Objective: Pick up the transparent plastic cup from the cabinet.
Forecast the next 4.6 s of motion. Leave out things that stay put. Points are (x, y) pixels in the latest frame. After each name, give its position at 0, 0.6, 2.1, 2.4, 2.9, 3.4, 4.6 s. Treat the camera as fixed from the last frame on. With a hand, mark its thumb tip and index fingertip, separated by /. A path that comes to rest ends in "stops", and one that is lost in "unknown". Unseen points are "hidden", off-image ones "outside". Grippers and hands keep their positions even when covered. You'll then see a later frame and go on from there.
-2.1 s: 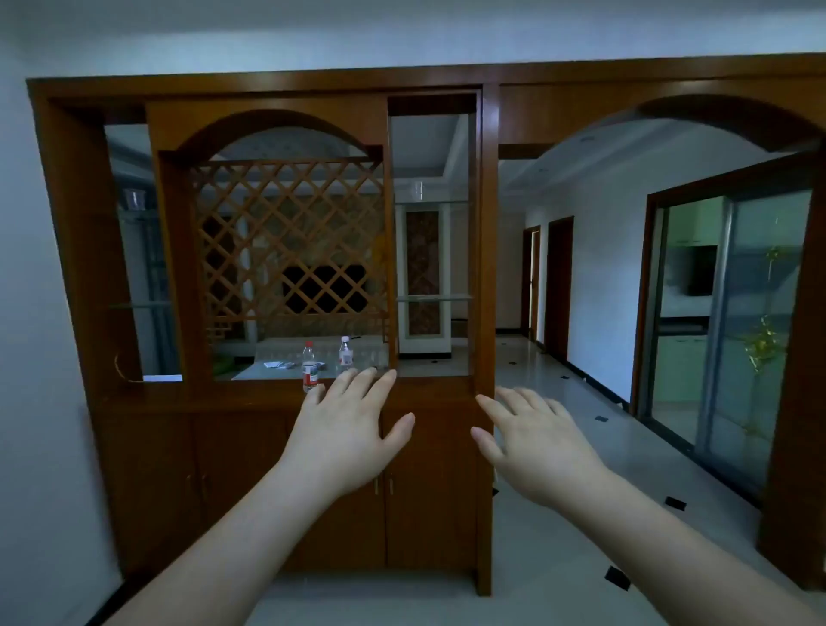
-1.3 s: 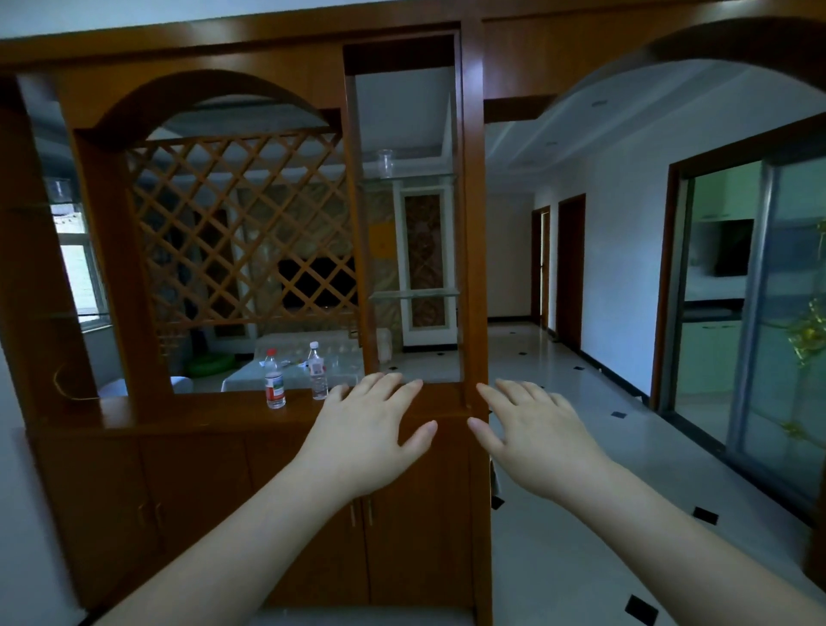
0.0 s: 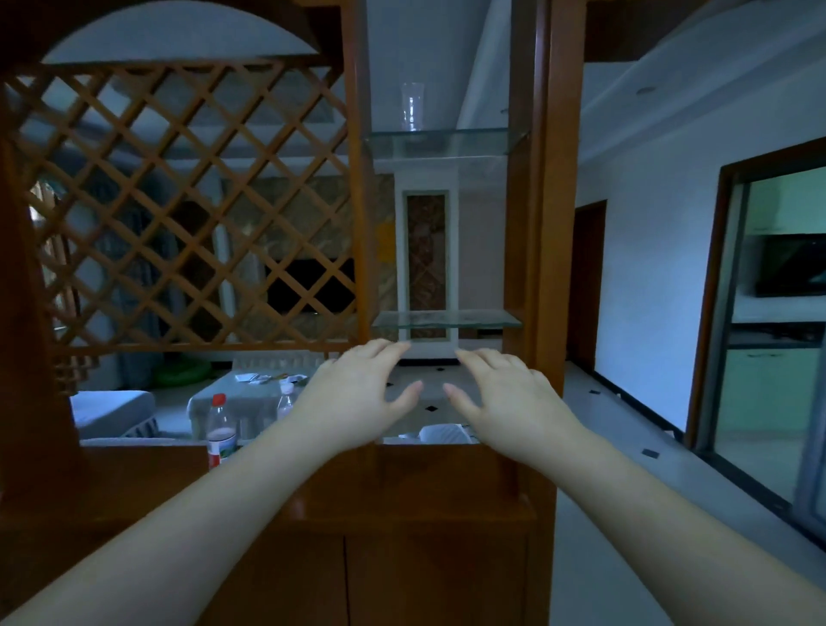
transparent plastic cup: (412, 107) (412, 107) (412, 107) (412, 107) (413, 108) (411, 107) (409, 167)
left hand: (426, 378)/(412, 332) (443, 289)/(432, 257) (404, 100)/(391, 76) (403, 102)/(380, 86) (421, 92)/(387, 89) (429, 98)/(395, 80) (421, 158)/(413, 151)
right hand: (443, 380)/(452, 339) (444, 289)/(448, 263) (425, 129)/(433, 107) (428, 125)/(437, 107) (426, 126)/(434, 114) (431, 129)/(437, 108) (426, 186)/(415, 191)

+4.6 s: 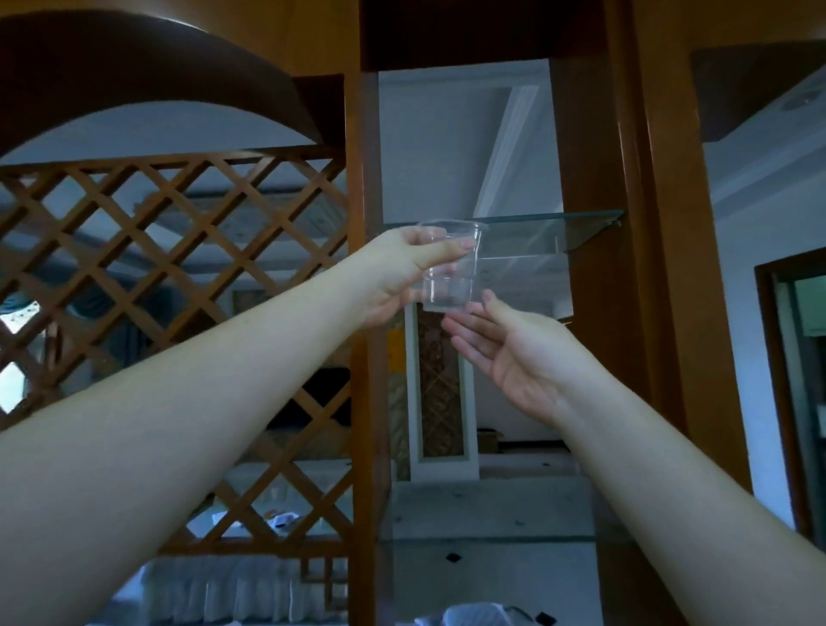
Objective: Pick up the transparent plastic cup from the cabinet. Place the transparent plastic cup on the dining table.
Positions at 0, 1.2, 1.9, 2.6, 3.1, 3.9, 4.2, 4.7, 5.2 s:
transparent plastic cup: (449, 265) outside hidden hidden hidden hidden hidden hidden hidden
left hand: (472, 248)/(452, 241) outside unknown
right hand: (481, 295)/(461, 304) outside unknown

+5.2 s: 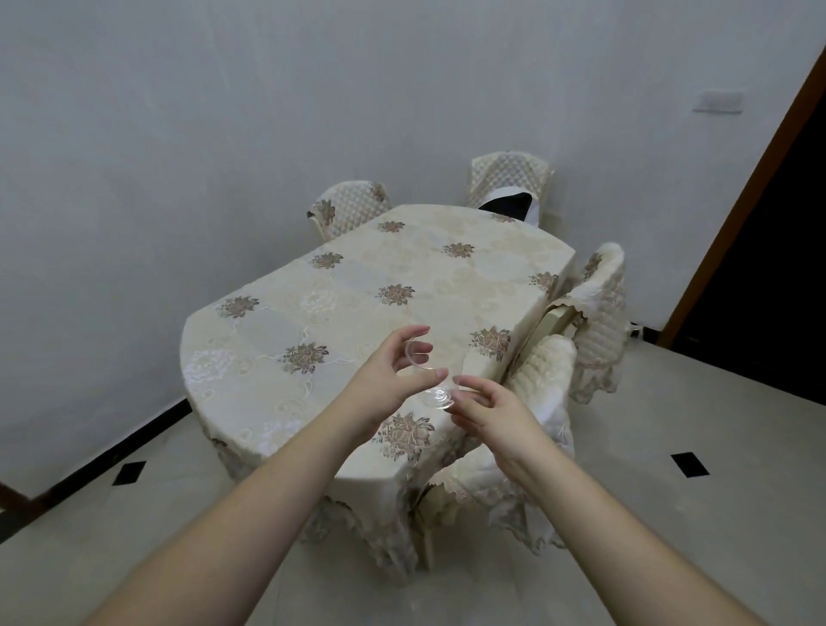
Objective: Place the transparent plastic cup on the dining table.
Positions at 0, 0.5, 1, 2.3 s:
transparent plastic cup: (435, 372) (412, 347) (425, 348) (420, 361)
left hand: (445, 373)/(432, 332) (416, 345)/(406, 318) (436, 348)/(424, 322) (429, 363)/(412, 342)
right hand: (451, 391)/(450, 379) (424, 363)/(426, 357) (441, 366)/(437, 358) (439, 379)/(433, 374)

